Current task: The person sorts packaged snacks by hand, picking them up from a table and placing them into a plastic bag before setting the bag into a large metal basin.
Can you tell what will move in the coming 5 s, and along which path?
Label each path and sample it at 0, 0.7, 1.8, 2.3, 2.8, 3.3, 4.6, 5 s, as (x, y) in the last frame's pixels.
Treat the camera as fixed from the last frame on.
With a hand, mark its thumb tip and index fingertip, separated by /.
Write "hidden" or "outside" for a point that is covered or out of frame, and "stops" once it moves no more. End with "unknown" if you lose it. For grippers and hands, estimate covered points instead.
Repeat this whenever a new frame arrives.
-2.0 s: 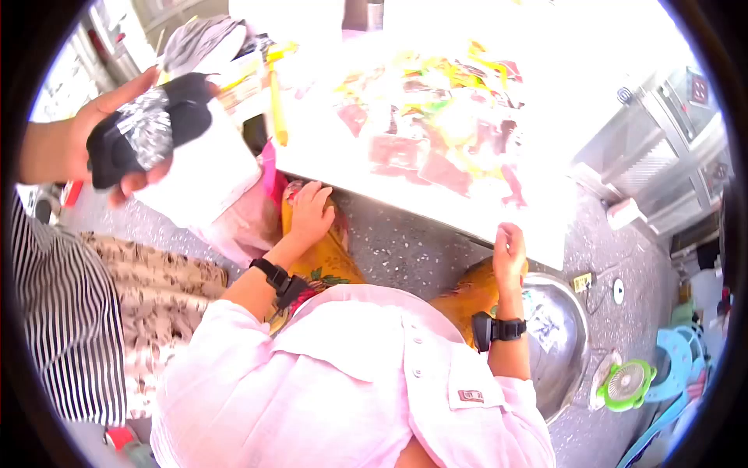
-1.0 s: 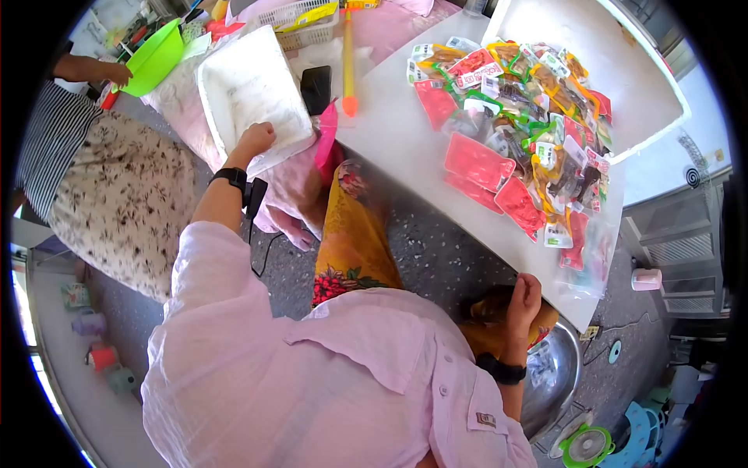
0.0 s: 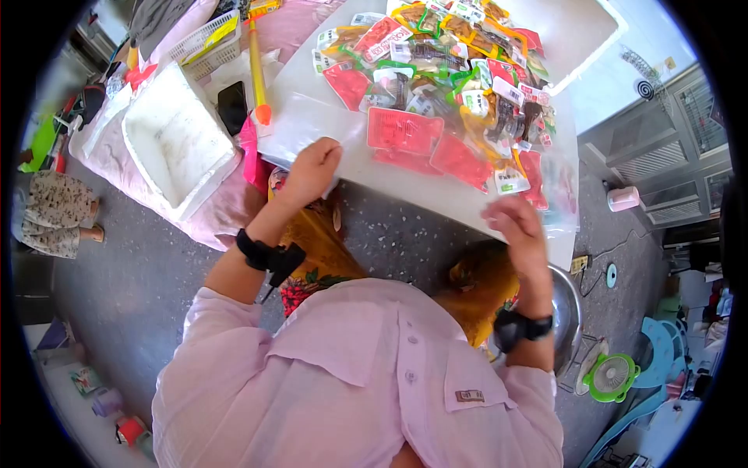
clear plastic zip bag: (306, 131) (346, 163) (323, 123) (329, 129) (352, 134) (366, 148) (379, 158) (365, 146)
red snack packet: (462, 160) (462, 160) (454, 157) (453, 162) (450, 186) (447, 197) (400, 171) (383, 144)
left hand: (339, 151)/(338, 151) (372, 188)/(369, 182) (371, 158)/(369, 155) (373, 161)/(370, 155) (378, 164)/(378, 158) (397, 177)/(398, 167) stops
right hand: (498, 218)/(497, 203) (379, 180)/(375, 181) (469, 174)/(474, 166) (466, 179)/(477, 162) (460, 200)/(478, 190) (473, 198)/(479, 199) (429, 193)/(433, 185) (414, 170)/(410, 167)

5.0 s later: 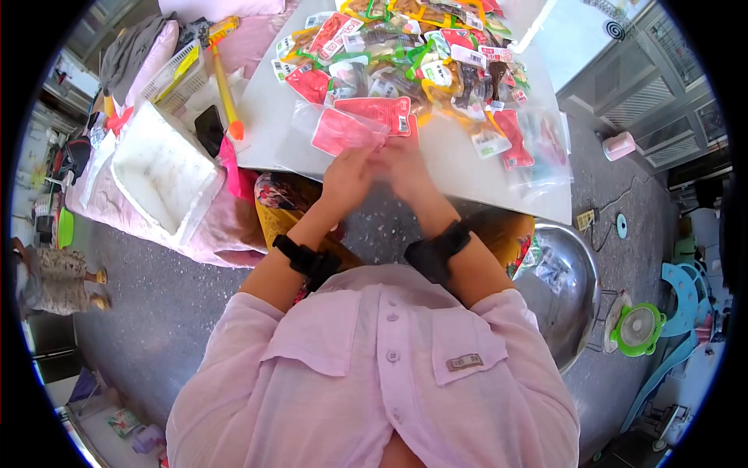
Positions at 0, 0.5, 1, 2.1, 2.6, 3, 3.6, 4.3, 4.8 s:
clear plastic zip bag: (330, 138) (335, 134) (331, 132) (339, 140) (341, 141) (338, 141) (352, 140) (357, 149) (356, 153)
red snack packet: (347, 132) (341, 131) (338, 127) (339, 146) (335, 148) (329, 149) (340, 148) (346, 156) (338, 158)
red snack packet: (376, 115) (381, 116) (388, 110) (360, 131) (358, 127) (351, 125) (365, 129) (370, 135) (369, 137)
red snack packet: (403, 132) (403, 132) (403, 132) (403, 132) (403, 132) (392, 135) (460, 149) (419, 169) (378, 155)
left hand: (363, 165)/(369, 148) (360, 162)/(362, 146) (361, 155)/(360, 142) (375, 158)/(374, 151) (376, 165)/(374, 155) (366, 160)/(364, 155) (388, 146)/(384, 143) (397, 165)/(394, 161) (393, 174)/(391, 171)
right hand: (380, 151)/(377, 148) (410, 118)/(418, 107) (411, 126)/(414, 125) (388, 163)/(382, 165) (402, 144)/(405, 139) (405, 129)/(413, 125) (485, 160)/(482, 149) (434, 169)/(426, 159) (407, 171)/(403, 177)

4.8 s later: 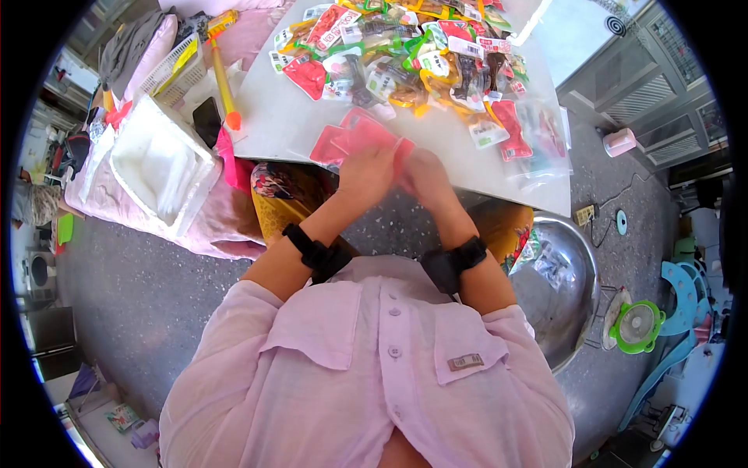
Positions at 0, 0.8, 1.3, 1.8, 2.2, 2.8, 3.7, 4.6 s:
clear plastic zip bag: (351, 140) (362, 144) (421, 144) (447, 218) (623, 272) (536, 339) (527, 329) hidden
red snack packet: (333, 146) (337, 149) (399, 161) (438, 224) (621, 278) (531, 342) (526, 331) hidden
left hand: (388, 162)/(387, 159) (366, 186)/(374, 175) (376, 123)/(374, 122) (429, 195)/(438, 186) (410, 193)/(416, 191) (367, 226)/(367, 225) (361, 219)/(364, 218) (167, 187)/(166, 185)
right hand: (403, 158)/(399, 165) (416, 140)/(415, 139) (485, 120)/(482, 123) (486, 234)/(489, 207) (586, 276)/(585, 271) (536, 344)/(535, 345) (534, 317)/(532, 316) (503, 223)/(505, 217)

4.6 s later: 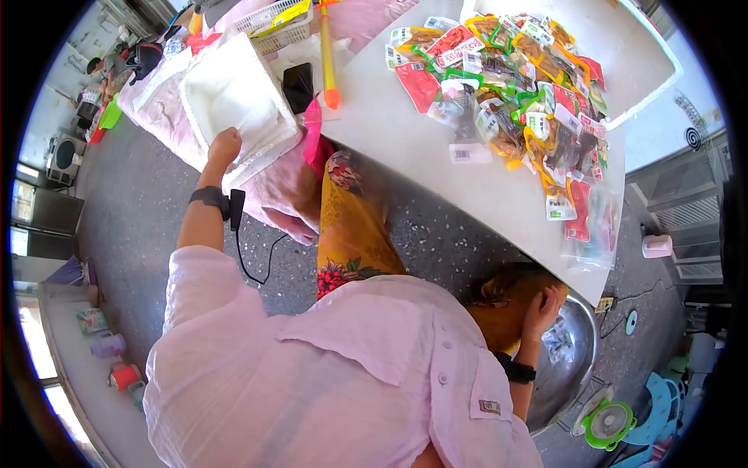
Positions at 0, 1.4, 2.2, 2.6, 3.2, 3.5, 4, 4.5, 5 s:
clear plastic zip bag: (240, 117) (453, 160) (414, 129) (397, 116) (405, 119) (412, 127) (440, 148) (440, 148) (423, 137)
clear packet of dark meat snack: (465, 126) (465, 126) (465, 126) (465, 126) (465, 126) (486, 176) (480, 194) (495, 193) (484, 203)
left hand: (237, 134)/(235, 132) (462, 190)/(450, 191) unknown
right hand: (543, 294)/(547, 289) (471, 174)/(464, 176) unknown

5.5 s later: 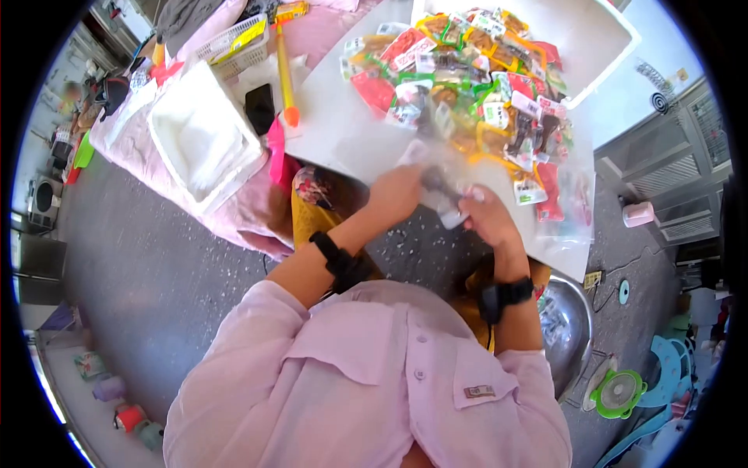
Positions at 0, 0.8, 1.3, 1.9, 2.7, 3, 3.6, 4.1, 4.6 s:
clear plastic zip bag: (380, 152) (409, 160) (408, 161) (398, 144) (395, 151) (397, 153) (402, 157) (388, 157) (375, 153)
clear packet of dark meat snack: (435, 184) (397, 141) (402, 148) (398, 147) (392, 145) (394, 147) (392, 147) (389, 142) (385, 140)
clear packet of dark meat snack: (425, 119) (425, 119) (417, 108) (410, 138) (479, 199) (468, 199) (437, 184) (395, 168) (368, 159)
left hand: (417, 184)/(420, 175) (419, 164)/(413, 153) (409, 91)/(402, 87) (451, 181)/(463, 173) (417, 196)/(410, 186) (416, 186)/(413, 183) (427, 191)/(421, 191) (424, 193)/(419, 193) (418, 191)/(417, 183)
right hand: (461, 201)/(458, 198) (448, 181)/(448, 176) (447, 185)/(446, 179) (475, 188)/(489, 163) (510, 229)/(508, 223) (495, 224)/(492, 220) (471, 200)/(466, 195) (442, 191)/(440, 195) (424, 192)/(419, 195)

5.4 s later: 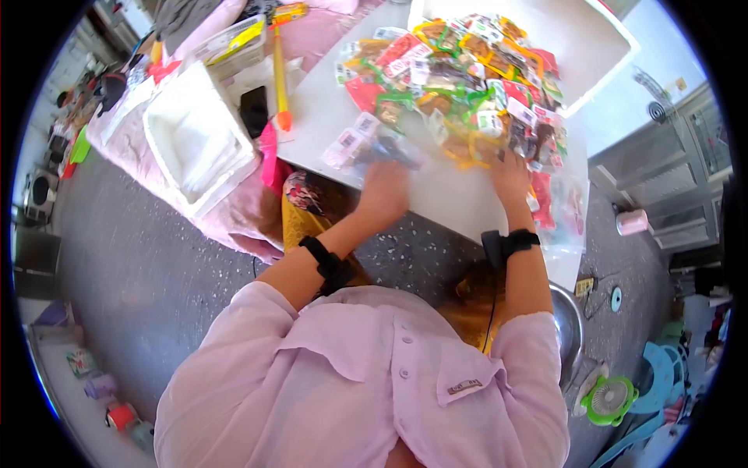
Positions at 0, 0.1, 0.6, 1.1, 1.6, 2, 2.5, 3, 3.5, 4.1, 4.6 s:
clear plastic zip bag: (374, 150) (373, 151) (362, 159) (368, 166) (368, 166) (368, 166) (372, 161) (383, 165) (383, 166) (388, 169) (395, 171)
clear packet of dark meat snack: (383, 140) (381, 141) (373, 148) (377, 152) (377, 152) (377, 152) (377, 151) (389, 154) (390, 154) (395, 156) (402, 160)
clear packet of dark meat snack: (365, 153) (366, 156) (355, 170) (358, 176) (358, 176) (358, 176) (362, 166) (370, 168) (368, 168) (374, 169) (381, 172)
clear packet of dark meat snack: (517, 135) (517, 135) (507, 151) (472, 202) (472, 206) (480, 212) (492, 215) (461, 222) (460, 222) (431, 202) (409, 179)
left hand: (401, 194)/(405, 177) (402, 195)/(406, 180) (413, 211)/(410, 184) (468, 220)/(480, 187) (466, 196)/(468, 182) (454, 193)/(457, 186) (410, 199)/(408, 190) (413, 185)/(412, 181) (411, 182)/(409, 182) (423, 203)/(422, 197) (430, 211)/(433, 200)
right hand: (497, 161)/(506, 154) (498, 161)/(505, 155) (508, 164)/(508, 159) (506, 204)/(500, 195) (514, 227)/(509, 210) (512, 234)/(508, 217) (513, 234)/(515, 227) (488, 233)/(483, 217) (485, 231)/(479, 217) (439, 203)/(436, 188) (432, 215)/(430, 217)

